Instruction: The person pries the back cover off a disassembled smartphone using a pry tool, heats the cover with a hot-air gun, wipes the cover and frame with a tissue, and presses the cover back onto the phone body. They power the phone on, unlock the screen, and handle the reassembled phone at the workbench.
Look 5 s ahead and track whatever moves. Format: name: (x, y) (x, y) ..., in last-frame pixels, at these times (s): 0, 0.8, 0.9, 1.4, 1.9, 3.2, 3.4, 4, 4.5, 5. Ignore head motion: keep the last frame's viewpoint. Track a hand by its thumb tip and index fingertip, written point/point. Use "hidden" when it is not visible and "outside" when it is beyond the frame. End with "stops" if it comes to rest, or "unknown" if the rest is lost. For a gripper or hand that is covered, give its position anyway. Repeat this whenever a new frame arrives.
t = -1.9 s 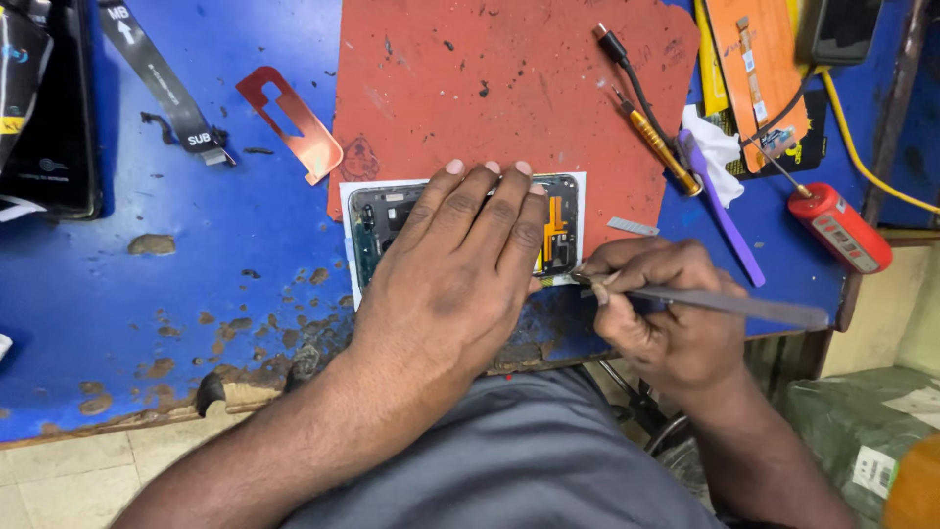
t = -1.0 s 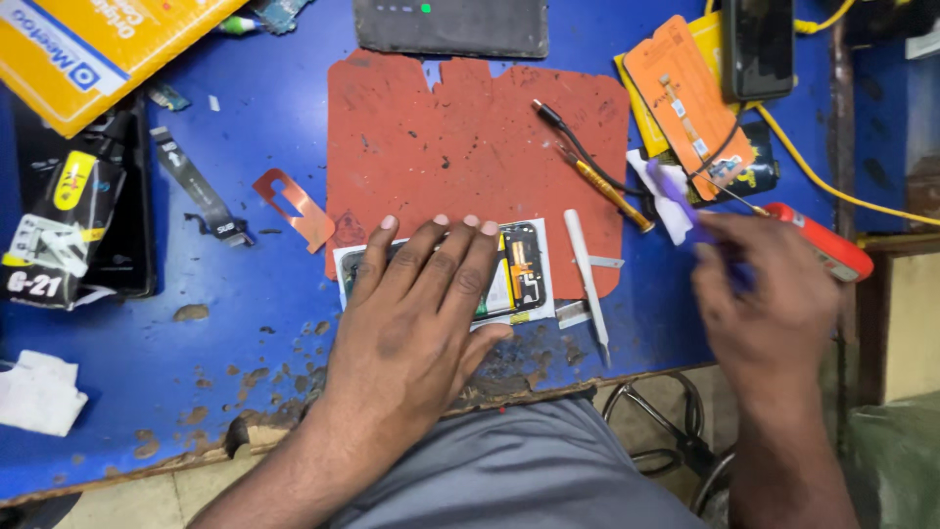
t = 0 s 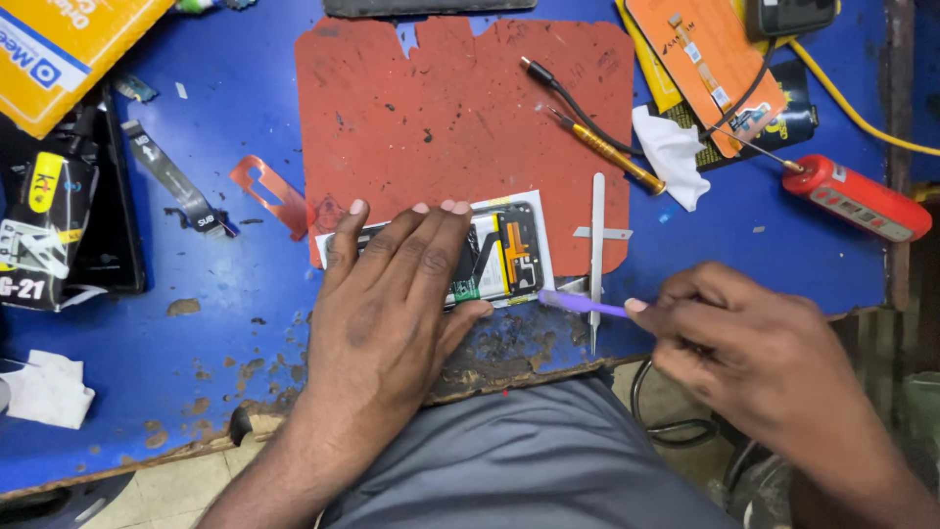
opened smartphone body: (435, 262) (424, 265) (427, 261) (422, 265) (426, 259) (426, 259) (423, 259) (402, 267) (452, 259) (454, 261)
purple brush: (617, 310) (382, 233) (403, 228) (442, 224) (565, 191) (426, 201) (349, 216) (349, 310) (422, 326) (668, 264)
left hand: (480, 309)/(457, 208) (430, 333)/(430, 284) (424, 329)/(428, 282) (421, 334)/(423, 282) (423, 328)/(426, 283) (424, 320)/(416, 289) (421, 321)/(419, 289) (331, 272)/(320, 206) (370, 289)/(368, 230) (372, 287)/(338, 202)
right hand: (637, 343)/(634, 310) (441, 271)/(433, 240) (479, 264)/(462, 234) (530, 254)/(519, 232) (620, 229)/(614, 201) (518, 207)/(503, 184) (474, 228)/(463, 210) (450, 316)/(416, 286) (511, 324)/(486, 303) (733, 264)/(725, 245)

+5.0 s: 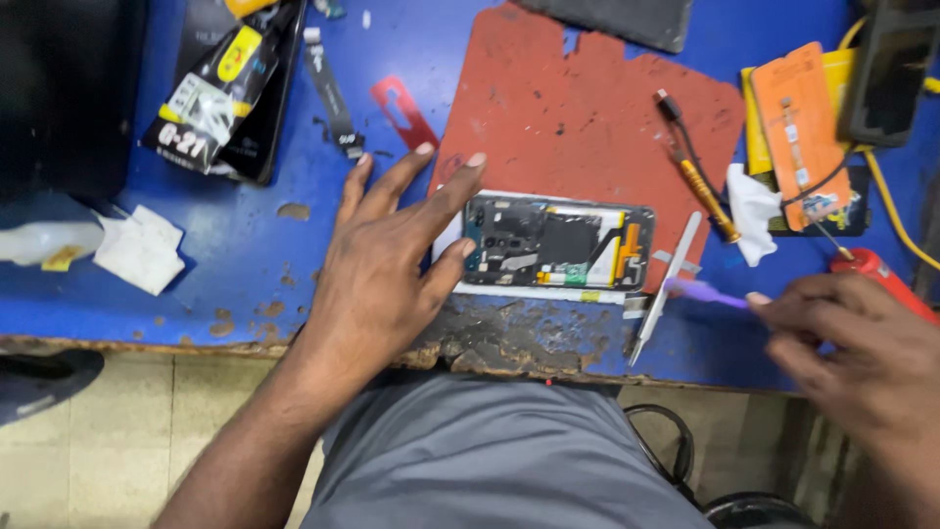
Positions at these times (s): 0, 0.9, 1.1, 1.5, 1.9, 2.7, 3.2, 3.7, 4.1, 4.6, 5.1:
opened smartphone body: (558, 244) (553, 243) (552, 243) (555, 243) (544, 266) (554, 239) (548, 252) (545, 259) (584, 233) (443, 152) (545, 226)
purple brush: (734, 301) (773, 232) stops
small SIM tray: hidden hidden hidden hidden (727, 43) (743, 261) (682, 269) (666, 273) hidden hidden hidden
left hand: (467, 249)/(476, 160) (481, 303)/(481, 181) (479, 304)/(480, 182) (543, 312)/(572, 213) (553, 310)/(591, 241) (530, 250)/(573, 216) (501, 259)/(562, 224) (511, 274)/(565, 233) (532, 251)/(568, 223) (535, 206)/(548, 169) (532, 280)/(556, 218)
right hand: (771, 323)/(770, 304) outside (600, 7)/outside (602, 29)/outside (726, 63)/outside (754, 266)/(805, 251) (688, 276)/(728, 248) (676, 285)/(699, 274) (648, 245)/(644, 223) (518, 170)/(501, 141) (617, 285)/(616, 267)

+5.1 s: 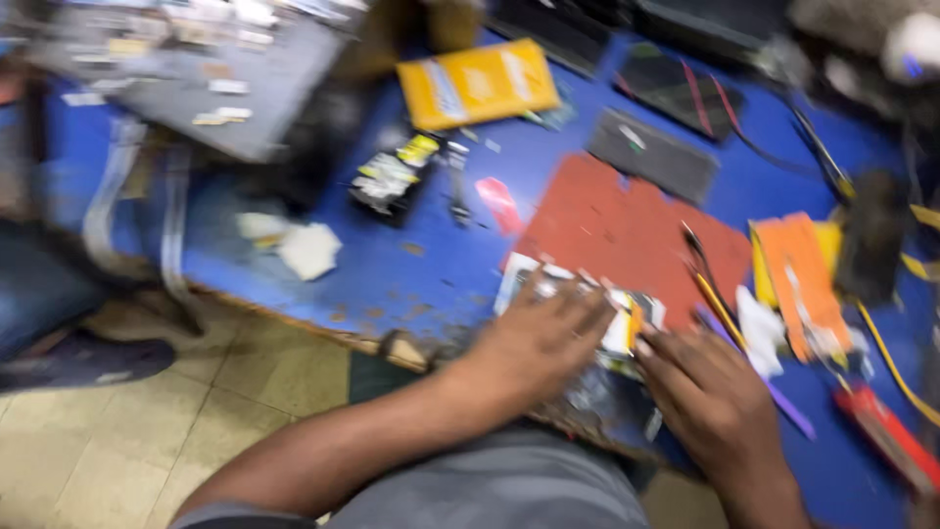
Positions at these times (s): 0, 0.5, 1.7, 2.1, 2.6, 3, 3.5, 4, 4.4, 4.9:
opened smartphone body: (595, 316) (603, 318) (622, 297) stops
slim metal scalpel: (654, 423) (679, 372) (761, 340) stops
black phone back cover: (652, 156) (652, 156) (648, 153) (709, 145) (617, 195) (640, 227) (628, 247) (627, 248) (630, 246) (616, 234)
crumpled white tissue: (759, 331) (759, 331) (759, 331) (759, 331) (751, 307) (858, 342) (648, 223) (653, 222) (668, 207) (811, 197)
left hand: (578, 356)/(606, 309) (573, 368)/(614, 297) (552, 231)/(576, 204) (532, 234)/(564, 208) (604, 231)/(618, 215) (623, 247)/(635, 231) (613, 267)/(628, 246) (608, 268)/(623, 241) (609, 266)/(625, 237) (603, 252)/(618, 233)
right hand: (649, 375)/(650, 357) (672, 412)/(695, 386) (666, 191)/(680, 124) (718, 184)/(713, 172) (757, 312)/(766, 293) (886, 317)/(870, 326) (650, 266)/(659, 220) (654, 255)/(666, 209) (657, 256)/(665, 210) (820, 235)/(828, 196)

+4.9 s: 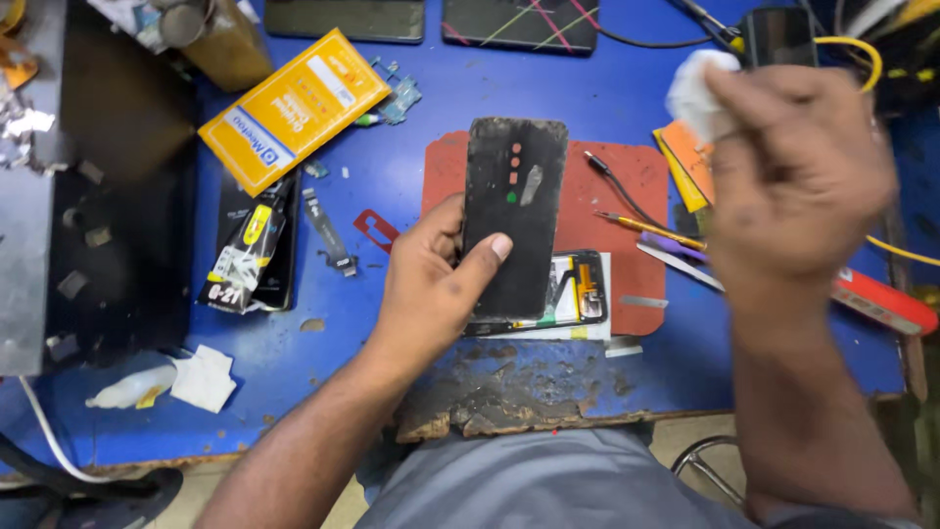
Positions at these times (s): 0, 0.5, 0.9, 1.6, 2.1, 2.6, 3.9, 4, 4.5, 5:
black phone back cover: (513, 217) (507, 208) (521, 202) (499, 231) (477, 200) (502, 203) (493, 223) stops
crumpled white tissue: (699, 91) (685, 164) (673, 161) stops
red electric glue remover tool: (884, 304) (884, 304) (884, 304) (884, 304) (856, 291) (690, 263) (560, 240) stops
left hand: (507, 243)/(515, 213) (501, 230)/(507, 203) (517, 234)/(520, 219) (477, 212)/(479, 200) (452, 208)/(442, 181) (474, 213)/(475, 176) (478, 228)/(478, 166) stops
right hand: (722, 135)/(712, 95) (696, 190)/(743, 164) (589, 266)/(585, 215) (539, 280)/(539, 244) (825, 310)/(845, 263) (666, 285)/(684, 224) (558, 256)/(556, 199) stops

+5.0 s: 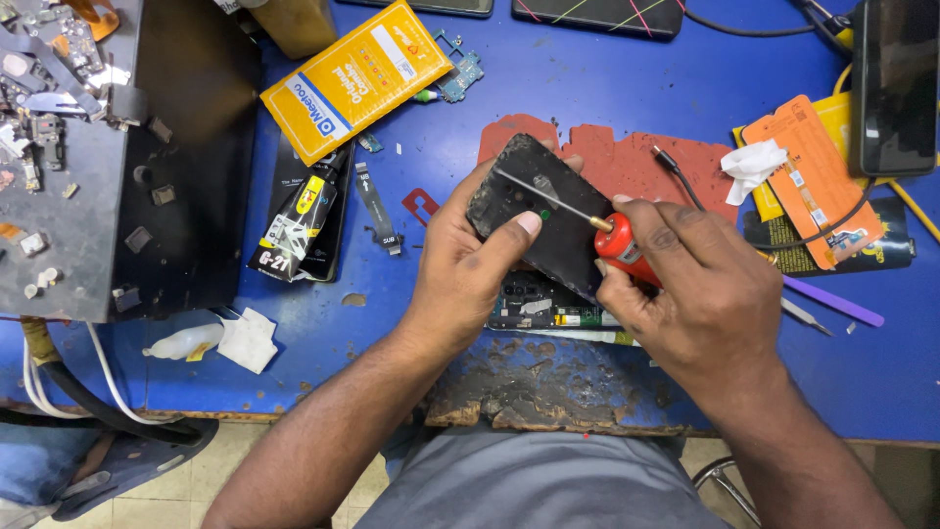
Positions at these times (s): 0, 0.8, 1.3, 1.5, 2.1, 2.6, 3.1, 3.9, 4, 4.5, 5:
red electric glue remover tool: (627, 250) (617, 258) (618, 262) (614, 267) (614, 269) (627, 264) (616, 271) (612, 271) (610, 274) (644, 253) (644, 250)
left hand: (532, 220)/(544, 159) (538, 227)/(555, 178) (536, 220)/(555, 175) (537, 215)/(555, 177) (546, 217)/(560, 168) (548, 213)/(557, 160) (550, 217)/(560, 162) (556, 222)/(561, 163) (554, 223)/(562, 166) (553, 225)/(548, 138) (548, 229)/(550, 143)
right hand: (618, 265)/(625, 202) (607, 275)/(616, 210) (605, 282)/(616, 221) (603, 286)/(614, 226) (604, 290)/(612, 224) (617, 277)/(624, 216) (607, 289)/(615, 226) (603, 291)/(611, 226) (599, 294)/(610, 229) (627, 260)/(644, 196) (626, 260)/(645, 195)

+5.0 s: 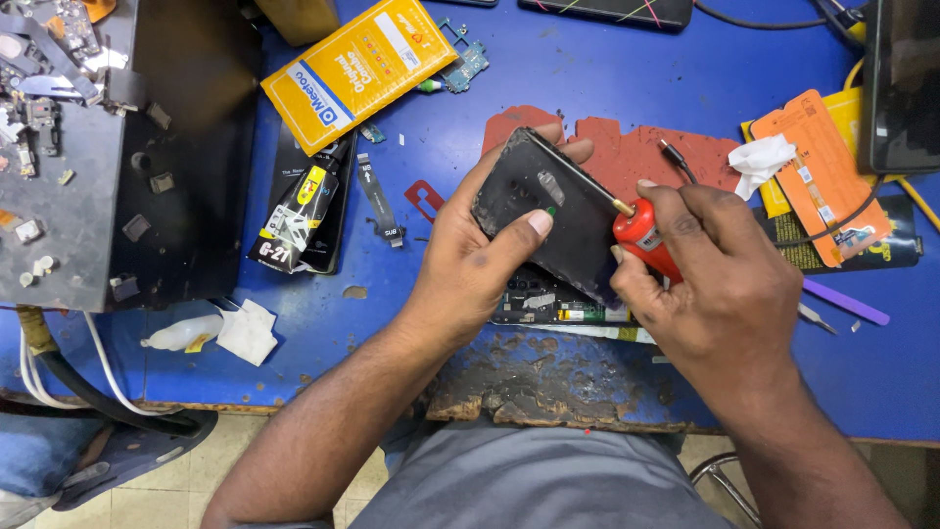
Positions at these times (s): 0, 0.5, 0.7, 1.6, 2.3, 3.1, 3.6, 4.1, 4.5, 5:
black phone back cover: (557, 216) (559, 219) (557, 216) (547, 203) (553, 211) (536, 188) (509, 186) (494, 179) (486, 175) (484, 176)
red electric glue remover tool: (646, 241) (648, 242) (650, 239) (685, 265) (687, 266) (740, 301) (666, 291) (727, 265) (720, 288) (747, 288)
left hand: (548, 220)/(552, 132) (550, 223)/(556, 135) (548, 221)/(554, 134) (522, 206)/(527, 118) (526, 208)/(531, 123) (499, 192)/(494, 94) (570, 279)/(562, 133) (555, 277)/(550, 140) (553, 281)/(544, 133) (557, 286)/(541, 136)
right hand: (628, 252)/(648, 185) (637, 269)/(655, 205) (631, 253)/(654, 187) (670, 275)/(680, 209) (677, 284)/(692, 221) (740, 310)/(724, 242) (682, 278)/(631, 223) (700, 271)/(724, 210) (696, 297)/(723, 238) (721, 294)/(751, 235)

